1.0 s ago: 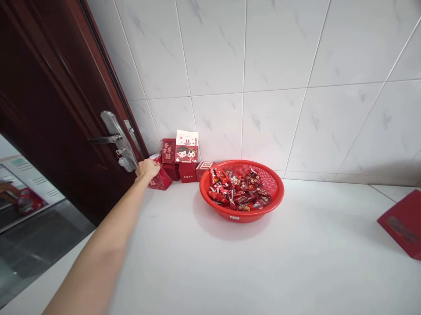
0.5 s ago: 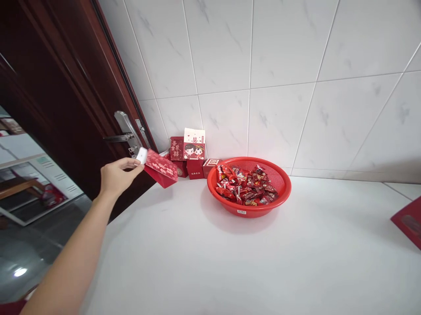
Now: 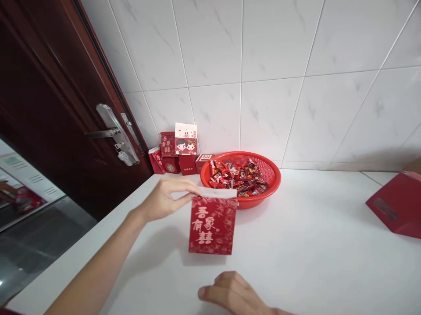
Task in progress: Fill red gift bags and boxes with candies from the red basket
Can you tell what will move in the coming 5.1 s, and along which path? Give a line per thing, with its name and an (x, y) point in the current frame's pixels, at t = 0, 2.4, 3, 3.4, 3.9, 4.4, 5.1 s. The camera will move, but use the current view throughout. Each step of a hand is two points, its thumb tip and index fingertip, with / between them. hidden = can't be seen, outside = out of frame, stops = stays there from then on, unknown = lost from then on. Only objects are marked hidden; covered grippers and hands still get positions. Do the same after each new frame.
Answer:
red floral gift bag: (212, 224) (250, 225) stops
handful of red wrapped candies: hidden (247, 157) (264, 154) (268, 154) (267, 155) (267, 155) (261, 156)
left hand: (195, 192)/(200, 197) (251, 156)/(247, 156) (251, 156)/(251, 159) (239, 187)/(246, 177) (240, 165)/(239, 171) (243, 181)/(247, 180) (256, 162)/(257, 157)
right hand: outside/(199, 290) (241, 267)/(228, 256) (257, 157)/(260, 157) (261, 157)/(263, 157) (259, 157)/(262, 157) (260, 156)/(263, 157) (256, 157)/(258, 157)

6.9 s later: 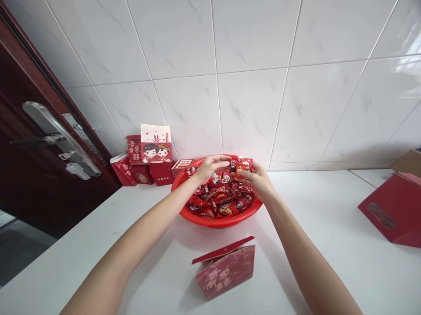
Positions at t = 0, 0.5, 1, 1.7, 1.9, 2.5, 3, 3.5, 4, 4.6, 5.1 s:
left hand: (231, 165)/(230, 160) (231, 163)/(229, 163) (234, 166)/(230, 165) (236, 169)/(231, 170) (236, 169)/(230, 171) (216, 191)/(217, 190) (209, 200)/(211, 193) (226, 182)/(221, 184) (231, 172)/(228, 174) (231, 165)/(231, 166) (227, 166)/(227, 164)

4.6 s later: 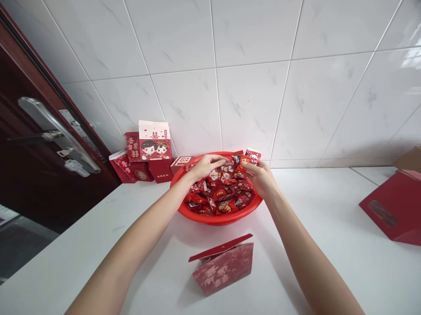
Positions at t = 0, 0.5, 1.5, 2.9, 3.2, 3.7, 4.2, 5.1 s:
red floral gift bag: (223, 266) (223, 266) (226, 266) (228, 272) (229, 272) (230, 271) (229, 272) (231, 292)
handful of red wrapped candies: (247, 160) (245, 159) (262, 224) (225, 260) (228, 257) (225, 261) (227, 268) (227, 292)
left hand: (230, 162)/(230, 163) (226, 163)/(226, 161) (198, 254)/(215, 275) (214, 284)/(228, 228) (215, 286)/(227, 227) (215, 286)/(228, 227) (214, 286)/(232, 230) outside/(244, 264)
right hand: (240, 162)/(241, 159) (239, 164)/(241, 160) (262, 252)/(251, 229) (233, 267)/(209, 267) (235, 266)/(218, 266) (239, 247)/(245, 264) (245, 254)/(250, 275) (250, 308)/outside

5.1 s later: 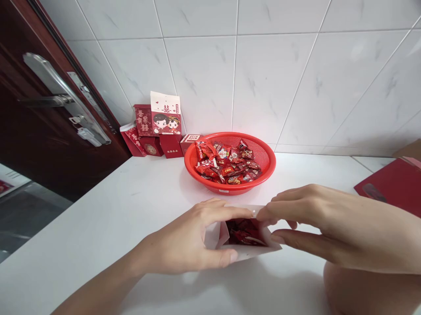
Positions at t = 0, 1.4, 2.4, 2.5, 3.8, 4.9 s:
red floral gift bag: (245, 235) (241, 222) (241, 222) (245, 222) (369, 188) (382, 190)
left hand: (239, 249)/(259, 214) (231, 215)/(238, 181) (230, 199)/(235, 193) (232, 201)/(236, 191) (231, 206)/(236, 204) unknown
right hand: (270, 234)/(270, 250) (266, 205)/(266, 207) (267, 209)/(261, 204) (273, 207)/(266, 209) (380, 177)/outside unknown

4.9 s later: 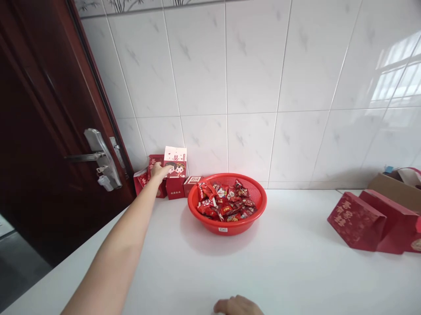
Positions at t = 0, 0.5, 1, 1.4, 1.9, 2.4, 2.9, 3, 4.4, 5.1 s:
cartoon couple gift bag: hidden hidden (208, 254) (243, 244) (237, 260) (241, 262) (244, 250) (244, 251) (241, 262) (241, 262)
red and white candy packet: hidden hidden hidden hidden hidden hidden hidden hidden (220, 198) (218, 185)

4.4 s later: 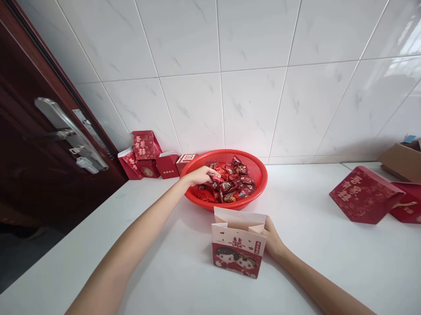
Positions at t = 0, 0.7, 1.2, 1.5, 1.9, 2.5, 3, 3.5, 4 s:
red and white candy packet: (214, 177) (212, 163) (213, 165) (219, 175) (225, 192) (225, 192) hidden hidden hidden
small red wrapped candies: hidden hidden hidden hidden (220, 164) (248, 164) stops
left hand: (213, 184)/(221, 180) (218, 171)/(216, 169) (215, 172)/(215, 165) (211, 167)/(213, 165) (221, 166)/(218, 161) (233, 175)/(235, 174) (226, 174)/(226, 171) (223, 184)/(223, 186) (228, 191)/(229, 189)
right hand: (244, 221)/(242, 230) (241, 224)/(240, 231) (240, 228)/(236, 228) (242, 224)/(243, 231) (258, 187)/(257, 201) (249, 158)/(251, 163) (247, 155)/(249, 159) (252, 159)/(248, 159) (250, 157)/(248, 159)

